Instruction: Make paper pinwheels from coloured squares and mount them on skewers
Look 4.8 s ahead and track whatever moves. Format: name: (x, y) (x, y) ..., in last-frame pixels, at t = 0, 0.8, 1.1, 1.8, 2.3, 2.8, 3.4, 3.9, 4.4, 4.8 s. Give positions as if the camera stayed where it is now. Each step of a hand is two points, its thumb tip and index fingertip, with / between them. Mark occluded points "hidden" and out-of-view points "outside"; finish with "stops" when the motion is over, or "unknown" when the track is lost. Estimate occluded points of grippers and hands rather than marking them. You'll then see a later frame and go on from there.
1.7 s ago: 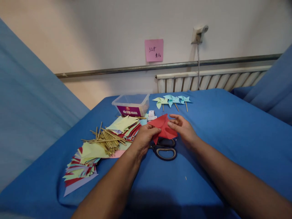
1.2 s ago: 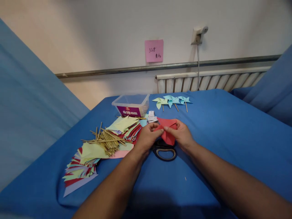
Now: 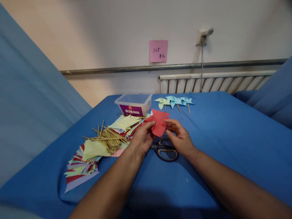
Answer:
red paper pinwheel: (158, 122) (164, 125) (164, 125) (164, 125) (164, 127) (167, 134) (167, 127) (158, 123) (160, 124) (162, 125)
left hand: (156, 123)/(156, 119) (165, 127)/(163, 124) (165, 128)/(163, 124) (165, 127)/(163, 126) (165, 129)/(164, 125) (167, 136)/(165, 135) (169, 128)/(168, 125) (157, 123)/(156, 120) (162, 126)/(160, 124) (164, 126)/(162, 125)
right hand: (166, 131)/(165, 121) (167, 127)/(169, 132) (167, 128)/(169, 132) (167, 127)/(169, 132) (170, 123)/(174, 120) (166, 134)/(167, 128) (168, 125)/(172, 122) (169, 130)/(170, 119) (165, 129)/(166, 131) (167, 126)/(168, 130)

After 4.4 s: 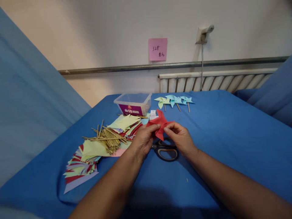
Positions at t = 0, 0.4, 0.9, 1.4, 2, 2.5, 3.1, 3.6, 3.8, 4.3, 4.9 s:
red paper pinwheel: (160, 124) (162, 124) (163, 125) (163, 125) (163, 125) (163, 126) (165, 129) (150, 119) (148, 118) (150, 119) (152, 120)
left hand: (161, 126)/(160, 124) (163, 126)/(162, 124) (165, 127)/(163, 125) (167, 128)/(164, 125) (166, 128)/(164, 126) (166, 129)/(165, 126) (168, 130)/(166, 129) (152, 120)/(149, 120) (149, 118)/(146, 118) (151, 119)/(149, 118) (153, 120)/(151, 120)
right hand: (165, 129)/(166, 131) (167, 126)/(168, 129) (166, 126)/(168, 130) (167, 127)/(169, 131) (166, 126)/(169, 130) (166, 127)/(170, 120) (165, 128)/(169, 123) (171, 121)/(173, 120) (165, 127)/(163, 126) (157, 128)/(154, 129) (159, 128)/(155, 127)

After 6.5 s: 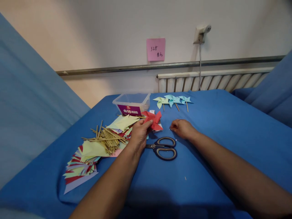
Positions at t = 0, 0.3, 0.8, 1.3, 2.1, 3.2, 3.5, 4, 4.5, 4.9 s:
red paper pinwheel: (153, 120) (154, 120) (154, 120) (154, 121) (155, 121) (156, 121) (156, 121) (155, 121) (159, 123) (160, 123)
small metal pin: (170, 128) (169, 128) hidden hidden hidden hidden hidden (171, 126) (163, 125) (163, 125)
left hand: (155, 121)/(152, 121) (155, 121)/(153, 121) (156, 121)/(154, 121) (156, 122)/(154, 121) (157, 121)/(155, 122) (157, 122)/(154, 122) (157, 122)/(154, 123) (157, 122)/(155, 123) (161, 125)/(160, 127) (163, 125)/(161, 127)
right hand: (173, 129)/(171, 130) (172, 128)/(169, 128) (171, 129)/(168, 129) (173, 131)/(169, 132) (173, 131)/(170, 132) (174, 131)/(172, 131) (174, 130)/(172, 131) (172, 126)/(171, 128) (164, 126)/(164, 126) (165, 125)/(165, 126)

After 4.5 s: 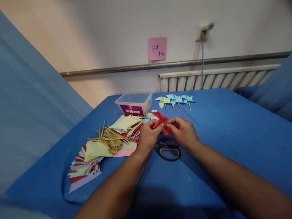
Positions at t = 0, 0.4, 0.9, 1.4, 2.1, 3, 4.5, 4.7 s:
right hand: (167, 125)/(167, 125) (168, 125)/(167, 125) (169, 126)/(168, 126) (168, 126)/(167, 127) (168, 126)/(167, 127) (166, 126)/(169, 116) (167, 126)/(166, 124) (166, 126)/(167, 125)

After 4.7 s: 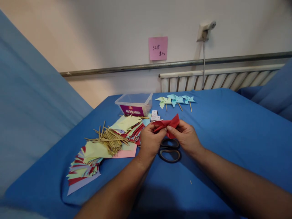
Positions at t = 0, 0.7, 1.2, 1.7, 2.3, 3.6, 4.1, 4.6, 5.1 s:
red paper pinwheel: (166, 126) (167, 127) (168, 127) (168, 127) (167, 127) (160, 121) (166, 126) stops
left hand: (167, 128)/(166, 125) (168, 129)/(167, 130) (167, 129)/(166, 130) (169, 127)/(167, 126) (168, 128)/(166, 128) (161, 122)/(160, 125) (167, 126)/(166, 130) (169, 128)/(167, 127) (165, 126)/(164, 128)
right hand: (167, 127)/(168, 126) (169, 129)/(171, 126) (168, 127)/(171, 126) (168, 126)/(169, 126) (167, 127)/(168, 126) (166, 134)/(161, 127) (167, 126)/(168, 127) (169, 125)/(169, 127) (171, 123)/(168, 127)

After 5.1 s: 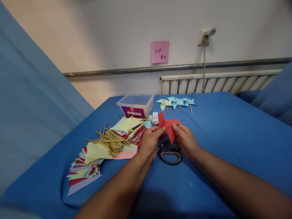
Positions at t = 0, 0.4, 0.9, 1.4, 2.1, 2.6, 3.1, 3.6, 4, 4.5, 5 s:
red paper pinwheel: (167, 127) (146, 115) (116, 108) (111, 108) (121, 108) (139, 113) (160, 122) (157, 122) (162, 122) (164, 124) (164, 125)
wooden skewer: hidden hidden hidden hidden (143, 126) (165, 124) (180, 120) (177, 143) (172, 146) (168, 148) (168, 149)
left hand: (167, 127)/(165, 129) (146, 118)/(143, 119) (121, 112)/(117, 116) (113, 111)/(111, 114) (124, 112)/(121, 114) (142, 116)/(139, 116) (160, 123)/(158, 125) (158, 123)/(155, 125) (162, 126)/(158, 127) (165, 127)/(160, 128) (166, 127)/(159, 127)
right hand: (173, 125)/(169, 129) (171, 125)/(172, 130) (153, 149)/(148, 148) (121, 144)/(120, 138) (152, 131)/(150, 132) (174, 125)/(175, 127) (184, 116)/(181, 118) (173, 127)/(168, 129) (168, 131)/(166, 134) (165, 133)/(166, 137) (165, 133)/(166, 137)

